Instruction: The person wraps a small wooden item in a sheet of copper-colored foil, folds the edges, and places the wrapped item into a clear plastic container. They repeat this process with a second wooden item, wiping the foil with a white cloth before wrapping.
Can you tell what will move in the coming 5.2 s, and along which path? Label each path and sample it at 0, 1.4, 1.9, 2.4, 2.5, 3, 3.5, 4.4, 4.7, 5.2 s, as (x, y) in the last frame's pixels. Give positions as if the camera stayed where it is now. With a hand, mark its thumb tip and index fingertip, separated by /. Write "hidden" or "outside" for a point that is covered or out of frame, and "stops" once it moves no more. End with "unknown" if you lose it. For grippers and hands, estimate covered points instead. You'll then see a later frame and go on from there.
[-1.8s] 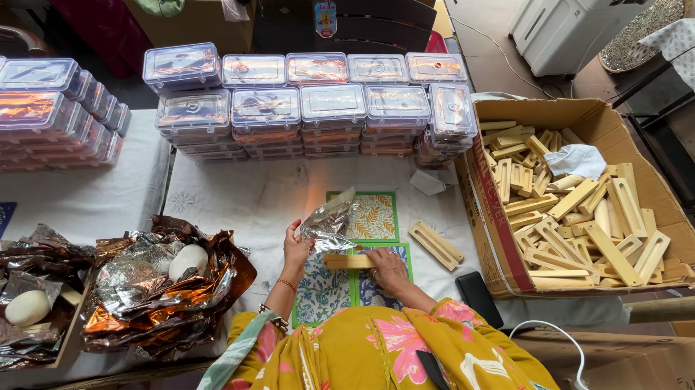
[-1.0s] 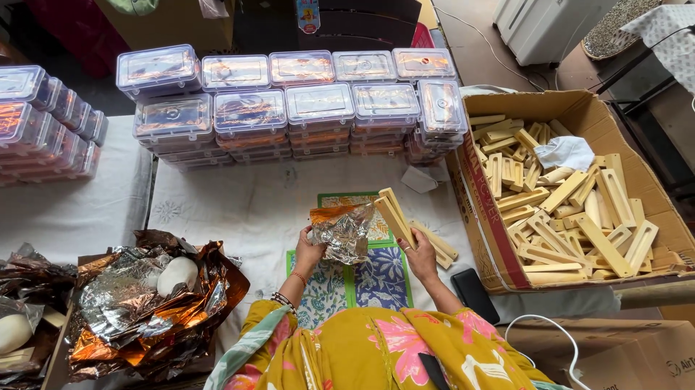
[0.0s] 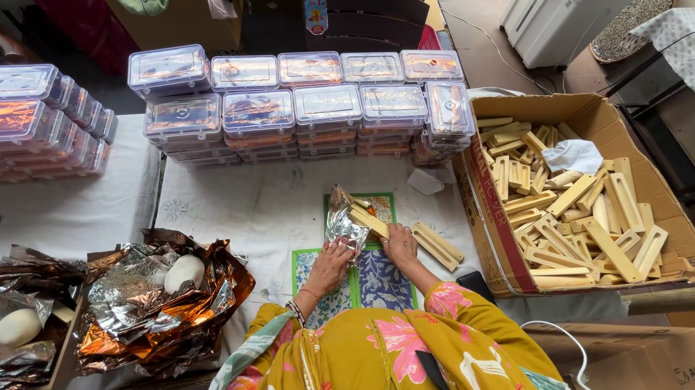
copper and silver foil sheet: (343, 222) (348, 209) (357, 196) (354, 198) (357, 205) (337, 221) (339, 217) (353, 212) (354, 215) (354, 221)
pair of slotted wooden pieces: (369, 220) (375, 224) (377, 226) (378, 226) (379, 227) (368, 218) (368, 219) (353, 216) (352, 236) (352, 253)
left hand: (346, 265)/(355, 244) (334, 233)/(322, 204) (353, 202)/(345, 165) (351, 200)/(326, 172) (349, 202)/(342, 185) (338, 251)/(325, 261) (350, 239)/(345, 253) (378, 273)/(374, 247) (364, 285)/(363, 261) (335, 265)/(334, 240)
right hand: (381, 240)/(388, 225) (382, 241)/(389, 226) (381, 241)/(387, 225) (382, 241)/(388, 225) (383, 242)/(389, 226) (381, 242)/(387, 227) (381, 242)/(388, 227) (364, 239)/(368, 224) (366, 254)/(370, 236) (369, 264)/(369, 245)

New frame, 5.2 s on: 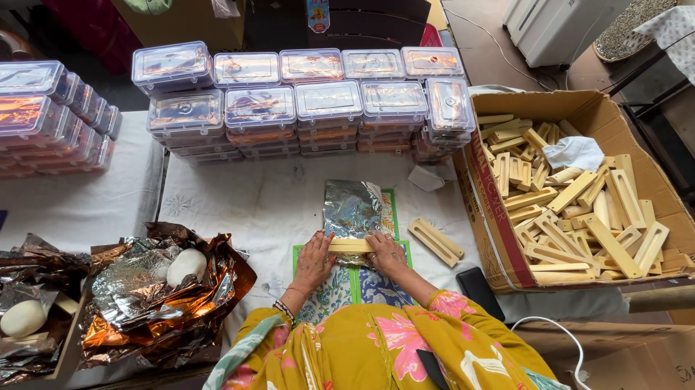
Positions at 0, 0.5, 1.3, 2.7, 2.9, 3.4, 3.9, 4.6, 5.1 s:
left hand: (333, 258)/(332, 233) (339, 270)/(337, 253) (338, 230)/(334, 229) (338, 240)/(338, 225) (335, 239)/(334, 228) (334, 226)/(332, 217) (336, 242)/(345, 226) (331, 235)/(343, 220) (332, 235)/(342, 220)
right hand: (367, 257)/(367, 238) (364, 261)/(362, 237) (369, 238)/(367, 231) (370, 232)/(367, 229) (371, 229)/(371, 227) (372, 225)/(372, 227) (373, 224)/(374, 226) (380, 225)/(383, 218) (377, 229)/(396, 216)

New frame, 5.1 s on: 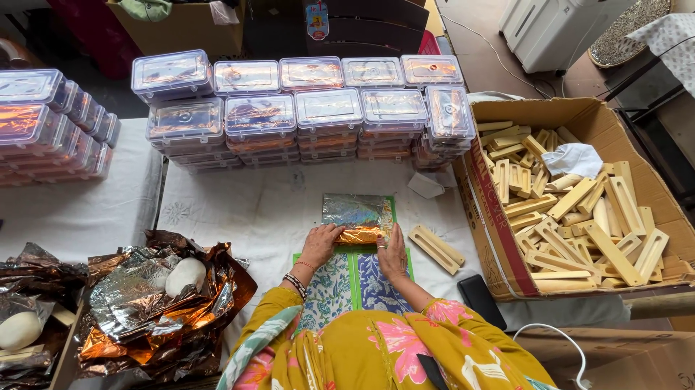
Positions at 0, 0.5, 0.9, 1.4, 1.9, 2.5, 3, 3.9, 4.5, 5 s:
copper and silver foil sheet: (356, 219) (353, 217) (350, 217) (347, 223) (350, 221) (353, 221) (352, 225) (352, 227) (354, 233) (357, 232)
right hand: (378, 235)/(397, 221) (373, 233)/(389, 222) (364, 245)/(366, 224) (373, 234)/(363, 226) (377, 231)/(368, 223) (373, 232)/(369, 224) (372, 237)/(368, 224) (371, 234)/(372, 223) (376, 233)/(374, 225) (376, 230)/(375, 223)

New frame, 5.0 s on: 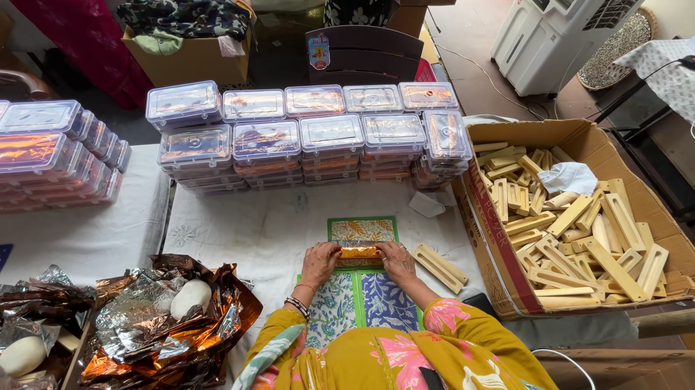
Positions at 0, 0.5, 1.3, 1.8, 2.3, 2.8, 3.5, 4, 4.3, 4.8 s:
copper and silver foil sheet: (358, 253) (355, 259) (359, 255) (356, 252) (350, 251) (345, 255) (373, 249) (453, 227) (455, 231) (456, 232)
left hand: (338, 251)/(339, 248) (339, 260)/(341, 248) (338, 252)/(339, 248) (339, 252)/(339, 239) (358, 260)/(357, 246) (359, 258)/(356, 248) (341, 260)/(338, 243) (319, 287)/(321, 281) stops
right hand: (378, 252)/(376, 244) (378, 258)/(376, 247) (376, 263)/(378, 245) (384, 261)/(373, 269) (380, 263)/(371, 255) (372, 278)/(366, 259) (400, 261)/(391, 256) (466, 240)/(460, 239) (470, 245)/(461, 245) (475, 254)/(473, 255)

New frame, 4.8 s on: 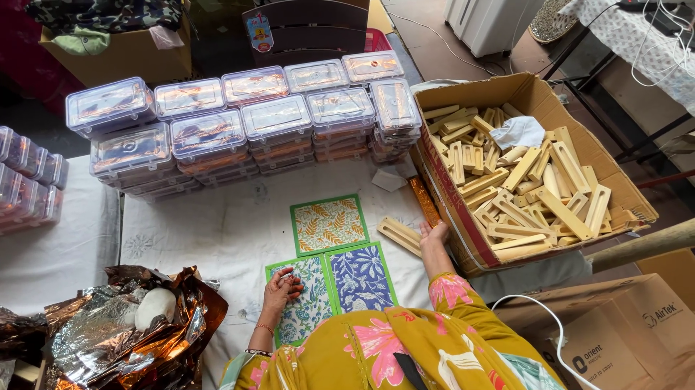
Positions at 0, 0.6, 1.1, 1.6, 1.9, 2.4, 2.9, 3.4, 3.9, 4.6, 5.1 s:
slotted wooden piece: hidden hidden hidden hidden hidden (489, 113) (345, 206) (297, 269) (286, 266) (277, 262) (278, 268)
slotted wooden piece: hidden hidden hidden hidden hidden (459, 126) (367, 212) (293, 283) (295, 286) stops
right hand: (443, 221)/(443, 221) (421, 188)/(411, 187) (465, 162)/(464, 147) (467, 177)/(459, 166) (469, 160)/(466, 157) (490, 138)/(487, 129) (362, 213)/(356, 212) (327, 267)/(325, 261) (376, 192)/(376, 179) (367, 200)/(374, 190) (379, 196)/(386, 184)

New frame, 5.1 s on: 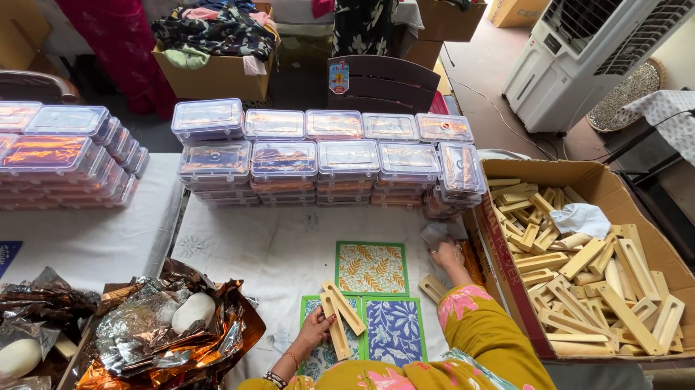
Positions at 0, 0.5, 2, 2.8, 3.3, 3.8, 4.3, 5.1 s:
slotted wooden piece: (344, 308) (345, 309) (351, 324) (351, 324) (383, 335) (411, 317) (457, 300) (507, 302)
slotted wooden piece: (336, 326) (336, 326) (381, 363) stops
small white cloth: (437, 234) (428, 233) (371, 300) (382, 304) (387, 348) (393, 337) (384, 303) (392, 265)
left hand: (336, 314)/(336, 306) (338, 315)/(337, 308) (365, 315)/(362, 305) (355, 319)/(356, 300) (327, 316)/(342, 296) (353, 306)/(345, 301) (366, 280)/(383, 288) (400, 295)/(395, 280)
right hand: (430, 251)/(438, 241) (409, 252)/(415, 242) (385, 312)/(379, 304) (392, 316)/(383, 301) (390, 340)/(391, 335) (402, 332)/(390, 318) (396, 307)/(392, 291) (405, 267)/(394, 262)

